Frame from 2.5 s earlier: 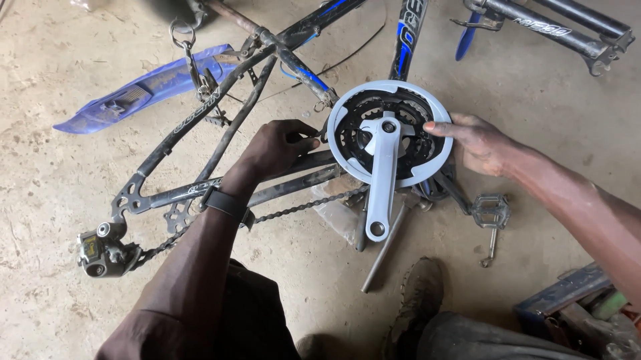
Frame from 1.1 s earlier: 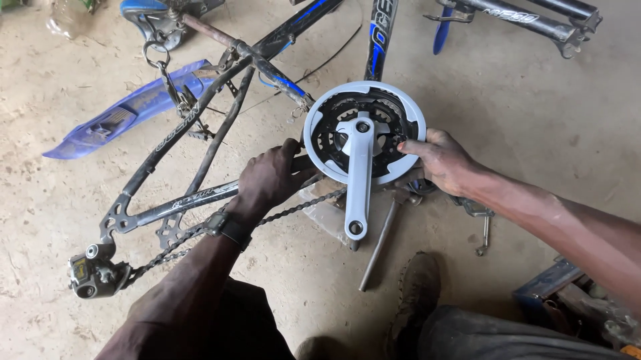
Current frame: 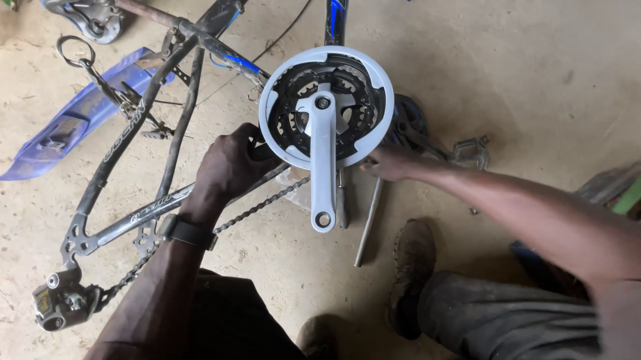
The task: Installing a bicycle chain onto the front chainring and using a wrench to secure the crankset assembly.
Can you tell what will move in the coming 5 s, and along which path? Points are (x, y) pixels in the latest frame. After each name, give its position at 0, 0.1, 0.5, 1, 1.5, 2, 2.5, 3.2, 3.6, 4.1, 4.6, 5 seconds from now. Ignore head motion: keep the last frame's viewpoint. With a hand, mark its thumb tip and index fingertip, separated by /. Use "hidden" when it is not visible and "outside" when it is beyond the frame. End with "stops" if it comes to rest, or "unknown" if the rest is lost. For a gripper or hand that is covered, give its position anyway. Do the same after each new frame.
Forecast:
black and blue bicycle frame: (232, 58) (233, 58) (221, 53) (216, 50) (188, 56) (189, 57) (175, 41) (185, 38) (192, 38) (179, 41) (161, 45) (153, 48)
silver crankset with chain guard: (324, 107) (326, 108) (328, 104) (331, 100) (321, 113) (317, 114) (316, 110) (310, 107) (316, 108) (308, 107) (295, 107) (291, 109)
ratchet wrench: (343, 192) (343, 192) (352, 169) (368, 130) (394, 68) (388, 47) (400, 64) (401, 71) (405, 69) (399, 61) (393, 48) (393, 50)
left hand: (281, 163)/(264, 143) (282, 160)/(265, 141) (283, 157)/(265, 137) (273, 140)/(256, 106) (285, 91)/(279, 62) (297, 73)/(308, 76) (284, 83)/(278, 74) (303, 156)/(262, 151) (302, 153)/(328, 181) (309, 152)/(330, 176) (327, 151)/(337, 177) (322, 153)/(335, 178)
right hand: (366, 166)/(357, 153) (355, 171)/(340, 151) (334, 148)/(340, 135) (396, 73)/(411, 76) (384, 83)/(390, 76) (345, 66)/(346, 61) (361, 81)/(350, 75) (348, 82)/(334, 68) (359, 87)/(340, 76) (320, 96)/(291, 64) (305, 109)/(327, 75) (305, 109)/(324, 76)

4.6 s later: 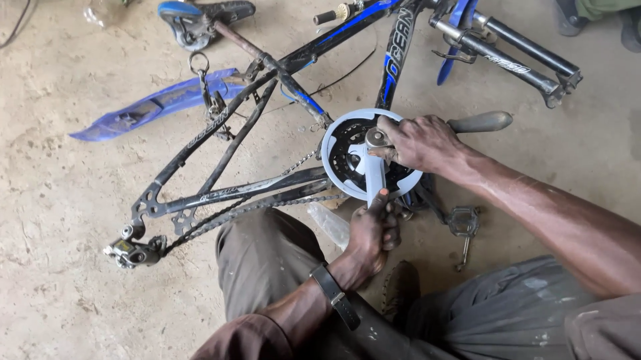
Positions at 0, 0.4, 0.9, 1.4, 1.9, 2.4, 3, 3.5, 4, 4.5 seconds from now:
silver crankset with chain guard: (371, 155) (370, 155) (374, 157) (387, 157) (375, 154) stops
ratchet wrench: (437, 129) (431, 135) (427, 139) (445, 143) (444, 134) (474, 126) (474, 124) (422, 217) (408, 230) (396, 218)
old worn crankset with pedal: (423, 195) (423, 195) (423, 195) (423, 195) (423, 195) (423, 195) (423, 195) (423, 195) (423, 195) (424, 181)
left hand: (384, 191)/(390, 210) (381, 191)/(390, 211) (385, 193)/(396, 210) (396, 197)/(406, 215) (381, 196)/(389, 215) (376, 193)/(381, 213) (375, 200)/(377, 214) (372, 203)/(376, 215) (372, 202)/(377, 217) (374, 203)/(377, 223)
right hand: (372, 157)/(392, 138) (375, 157)/(391, 138) (384, 156)/(410, 127) (387, 162)/(422, 143) (382, 159)/(412, 143) (385, 154)/(413, 146) (438, 124)/(435, 126) (407, 204)/(411, 208) (380, 212)/(384, 212) (392, 207)/(411, 184)

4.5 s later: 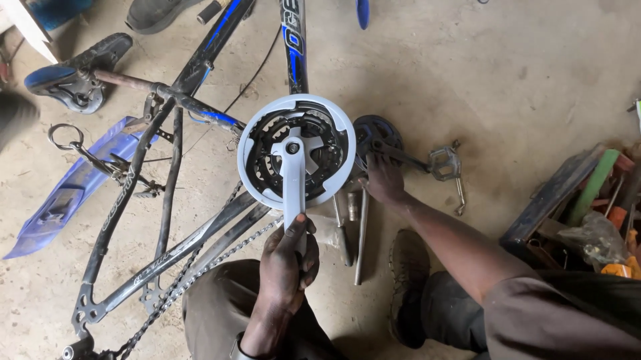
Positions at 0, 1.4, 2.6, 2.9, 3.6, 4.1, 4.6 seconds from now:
old worn crankset with pedal: (379, 145) (417, 116) (406, 127) (401, 130) (399, 135) (409, 126) (427, 65)
left hand: (301, 216)/(315, 235) (351, 245)/(356, 247) (365, 232)/(366, 197) (366, 235)/(364, 206) (367, 240)/(366, 216) (364, 242)/(355, 194) (396, 305)/(399, 262)
right hand: (360, 183)/(368, 152) (453, 65)/(456, 86) (459, 68)/(449, 76) (450, 76)/(449, 96) (447, 72)/(438, 87) (451, 73)/(440, 74) (454, 41)/(455, 61)

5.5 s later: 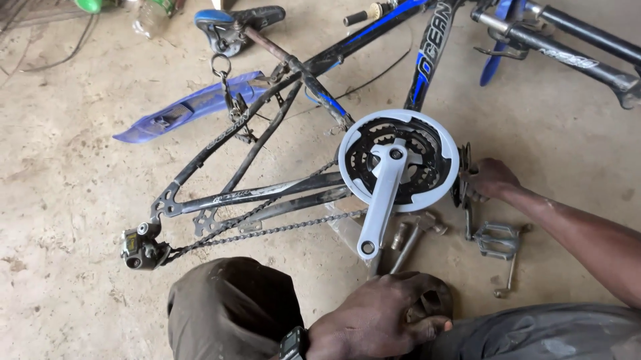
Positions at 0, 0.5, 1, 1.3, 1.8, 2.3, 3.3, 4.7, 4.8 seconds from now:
black and blue bicycle frame: (324, 98) (324, 98) (339, 75) (343, 76) (333, 67) outside outside hidden hidden
silver crankset with chain guard: (398, 160) (398, 160) (415, 143) (417, 146) (411, 135) outside outside hidden hidden
old worn crankset with pedal: (465, 178) (453, 179) (446, 178) stops
left hand: (448, 325)/(445, 292) (368, 274)/(376, 274) (354, 201)/(351, 172) (347, 191)/(332, 161) (339, 180)/(322, 171) outside outside unknown
right hand: (460, 174)/(468, 188) (457, 144)/(466, 156) (433, 59)/(430, 81) (424, 59)/(419, 73) (426, 56)/(421, 63) outside outside unknown

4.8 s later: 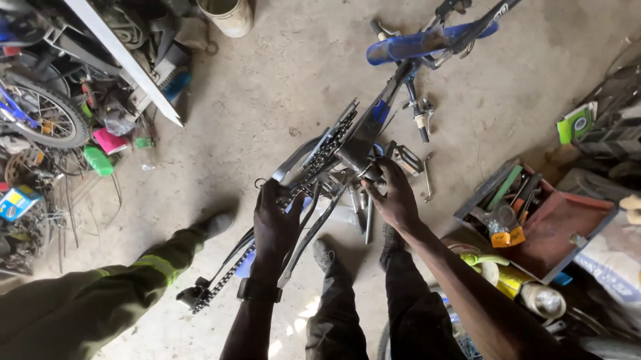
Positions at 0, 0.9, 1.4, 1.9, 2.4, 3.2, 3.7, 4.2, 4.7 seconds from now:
black crank arm with pedal: (394, 156) (420, 134) (440, 136) (438, 129) (426, 129) (416, 133) (419, 129) (424, 132) (436, 131)
left hand: (302, 194)/(283, 177) (272, 182)/(278, 170) (286, 173)/(287, 165) (292, 165)/(292, 161) (286, 172)/(284, 169) (283, 169)/(282, 164) (284, 173)/(283, 169) (287, 172)/(286, 171) (290, 166)/(291, 162)
right hand: (362, 182)/(373, 163) (380, 155)/(389, 157) (378, 167)/(397, 161) (380, 162)/(395, 158) (379, 158)/(391, 158) (372, 157)/(387, 155) (374, 156)/(388, 156) (424, 131)/(414, 134) (402, 138)/(412, 140)

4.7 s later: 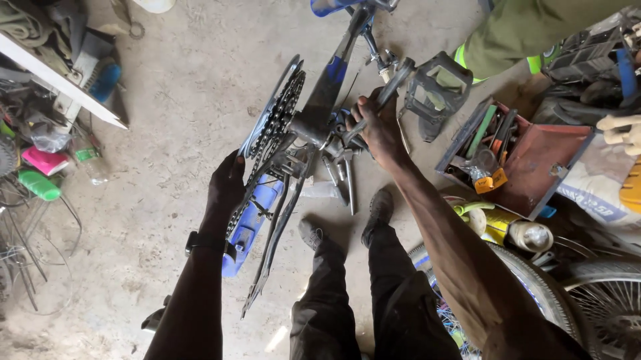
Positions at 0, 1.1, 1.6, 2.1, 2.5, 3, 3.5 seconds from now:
silver crankset with chain guard: (275, 112) (275, 111) (281, 110) (270, 111) (253, 123) (262, 125) (269, 112)
black crank arm with pedal: (398, 82) (399, 80) (393, 82) (363, 109) (362, 115) (392, 83) (397, 95)
left hand: (239, 154)/(241, 149) (242, 158)/(247, 167) (244, 161)/(241, 168) (219, 172)/(215, 164) (215, 188)/(216, 181) (231, 182)/(209, 168) (239, 177)/(232, 159)
right hand: (360, 98)/(372, 98) (358, 97)/(370, 97) (361, 99)/(368, 101) (347, 105)/(345, 119) (346, 109)/(351, 111) (369, 99)/(368, 103) (359, 112)/(368, 101)

